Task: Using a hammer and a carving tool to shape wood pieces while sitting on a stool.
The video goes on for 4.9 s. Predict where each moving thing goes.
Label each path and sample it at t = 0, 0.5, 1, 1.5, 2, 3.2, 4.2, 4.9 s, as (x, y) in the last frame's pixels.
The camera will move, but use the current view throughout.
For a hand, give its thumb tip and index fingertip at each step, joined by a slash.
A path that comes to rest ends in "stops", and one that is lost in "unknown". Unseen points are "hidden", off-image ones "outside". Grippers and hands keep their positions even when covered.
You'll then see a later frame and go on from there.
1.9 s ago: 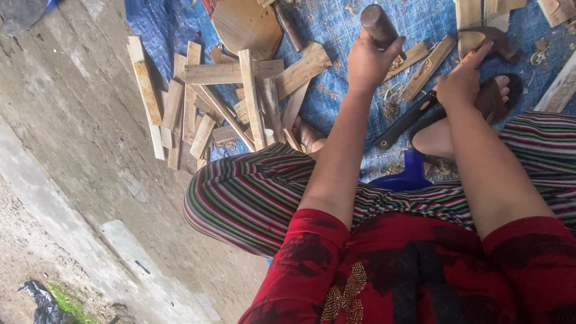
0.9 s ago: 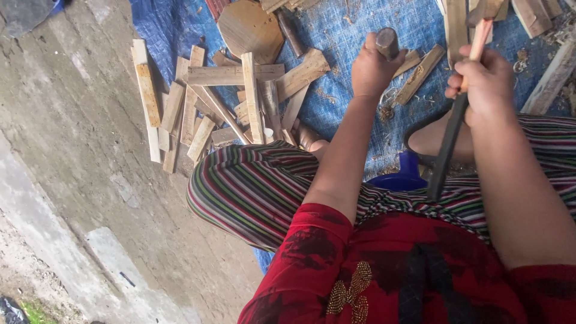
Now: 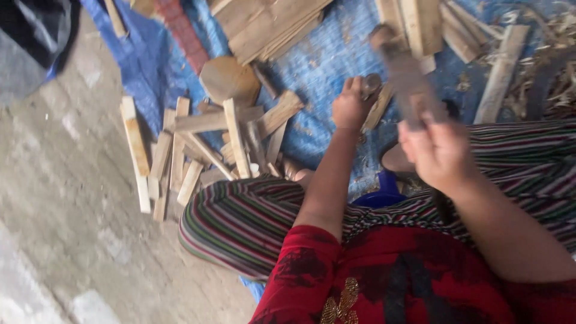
claw hammer with black grip: (425, 126) (457, 132) (446, 111) (416, 127) (397, 130) (419, 123) (403, 122) (391, 129)
wooden-handled carving chisel: (369, 88) (367, 92) (378, 92) (360, 81) (350, 84) (357, 83) (338, 85) (314, 97)
left hand: (381, 92)/(364, 83) (379, 97)/(362, 88) (380, 97)/(371, 88) (369, 94)/(357, 86) (365, 91)/(354, 89) (370, 81)/(361, 72) (352, 86)/(348, 78) (321, 97)/(319, 89)
right hand: (409, 122)/(410, 117) (438, 145)/(432, 162) (441, 121)/(429, 143) (406, 116)/(405, 142) (388, 119)/(376, 116) (412, 121)/(400, 96) (386, 91)/(381, 86) (374, 98)/(371, 105)

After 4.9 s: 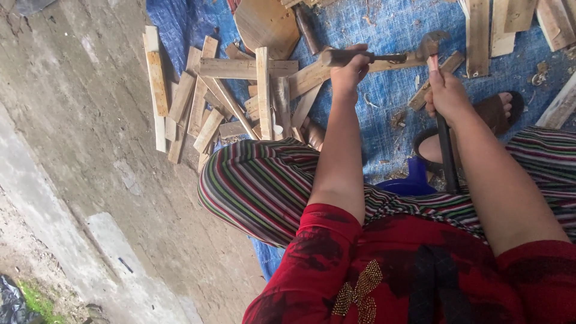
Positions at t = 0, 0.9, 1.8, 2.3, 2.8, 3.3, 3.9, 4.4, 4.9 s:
claw hammer with black grip: (441, 110) (440, 111) (440, 111) (440, 111) (440, 111) (440, 111) (519, 84) (452, 115) (449, 124)
wooden-handled carving chisel: (360, 58) (397, 34) (392, 40) (397, 40) (401, 42) (401, 40) (414, 45) (414, 45) (402, 50)
left hand: (368, 58)/(368, 48) (412, 45)/(403, 34) (407, 50)/(400, 32) (412, 50)/(405, 38) (413, 50)/(405, 37) (414, 50)/(404, 40) (426, 55)/(419, 41) (415, 58)/(414, 39) (414, 60)/(408, 40)
right hand: (432, 70)/(424, 77) (431, 70)/(422, 75) (431, 71)/(423, 77) (431, 71)/(423, 76) (432, 71)/(423, 79) (430, 71)/(422, 76) (525, 45)/(498, 40) (435, 93)/(441, 80) (436, 95)/(433, 78)

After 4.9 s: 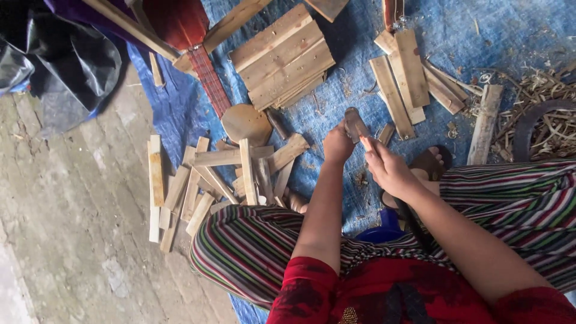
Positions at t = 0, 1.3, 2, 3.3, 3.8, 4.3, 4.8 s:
claw hammer with black grip: (385, 171) (388, 162) (393, 147) (390, 149) (388, 173) (386, 173) (383, 170)
wooden-handled carving chisel: (346, 128) (350, 126) (362, 116) (356, 120) (330, 131) (322, 129) (349, 125)
left hand: (356, 133)/(348, 121) (361, 132)/(350, 125) (370, 123)/(367, 113) (366, 129)/(361, 116) (339, 131)/(336, 123) (329, 127)/(328, 122) (359, 135)/(357, 125)
right hand: (368, 151)/(365, 141) (376, 141)/(371, 154) (401, 144)/(389, 149) (385, 137)/(374, 140) (370, 144)/(367, 159) (371, 146)/(367, 159) (364, 139)/(364, 156)

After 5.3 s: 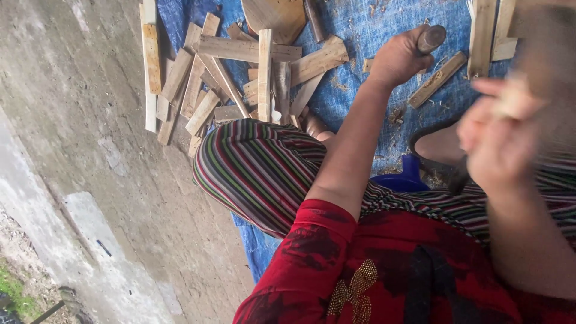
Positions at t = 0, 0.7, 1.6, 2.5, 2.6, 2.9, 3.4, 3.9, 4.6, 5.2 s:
claw hammer with black grip: (504, 108) (463, 109) (440, 125) stops
wooden-handled carving chisel: (425, 44) (421, 47) (358, 53) (375, 40) (364, 50) (371, 33) (393, 30) (408, 34) (411, 34) (416, 36)
short wood slat with carved notch: (387, 66) (387, 66) (387, 66) (408, 63) (408, 61) (418, 65) stops
left hand: (427, 61)/(435, 40) (427, 62)/(432, 39) (362, 51)/(359, 40) (386, 40)/(380, 33) (366, 45)/(359, 35) (371, 35)/(371, 21) (404, 43)/(407, 27) (413, 47)/(415, 22) (417, 48)/(420, 16) (421, 49)/(424, 17)
right hand: (496, 104)/(476, 85) (466, 83)/(440, 89) (435, 85)/(424, 103) stops

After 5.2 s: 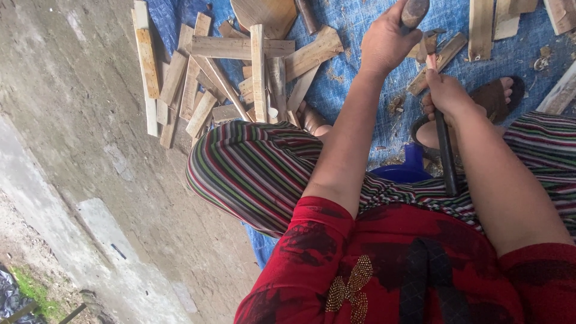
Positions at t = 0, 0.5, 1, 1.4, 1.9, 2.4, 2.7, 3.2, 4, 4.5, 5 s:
claw hammer with black grip: (438, 110) (438, 109) (438, 110) (438, 110) (443, 106) (529, 96) (465, 78) (458, 87) (470, 74) (433, 106) (431, 109)
wooden-handled carving chisel: (409, 20) (409, 21) (409, 20) (408, 20) (407, 19) (418, 17) (416, 14) (410, 19) (405, 20) (396, 11) (374, 9)
short wood slat with carved notch: (412, 50) (412, 50) (412, 50) (412, 50) (412, 50) (412, 50) (412, 50) (412, 50) (412, 50) (412, 50) (390, 44)
left hand: (416, 33)/outside (415, 34)/(417, 1) (414, 34)/outside (413, 33)/outside (414, 34)/(416, 11) (419, 36)/(422, 11) (419, 36)/(420, 15) (414, 38)/(415, 21) (410, 37)/(412, 12) (410, 15)/(408, 7) (385, 17)/(379, 3)
right hand: (430, 69)/(420, 87) (430, 68)/(420, 88) (430, 68)/(419, 86) (429, 67)/(419, 87) (436, 56)/(424, 82) (543, 87)/(502, 42) (464, 55)/(439, 63) (452, 58)/(426, 70) (481, 38)/(439, 55) (422, 71)/(413, 92) (422, 72)/(412, 92)

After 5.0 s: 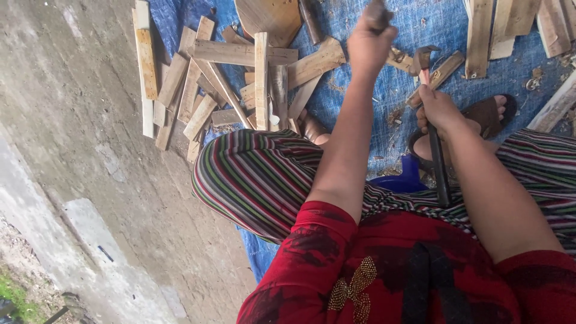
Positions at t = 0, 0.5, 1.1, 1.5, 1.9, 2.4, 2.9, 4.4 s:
claw hammer with black grip: (431, 121) (432, 122) (431, 123) (460, 97) (484, 90) (544, 146) (501, 108) (551, 261)
wooden-handled carving chisel: (380, 22) (395, 24) (400, 29) (402, 32) (406, 30) (409, 32) (409, 33) (402, 22)
left hand: (390, 30)/(385, 16) (409, 32)/(409, 17) (411, 39)/(411, 25) (412, 44)/(416, 31) (415, 45)/(416, 29) (415, 46)/(418, 26) (414, 46)/(415, 26) (410, 34)/(406, 13)
right hand: (423, 85)/(413, 104) (423, 85)/(414, 103) (423, 85)/(413, 104) (461, 53)/(437, 82) (472, 98)/(448, 95) (522, 145)/(488, 96) (487, 107)/(450, 100) outside

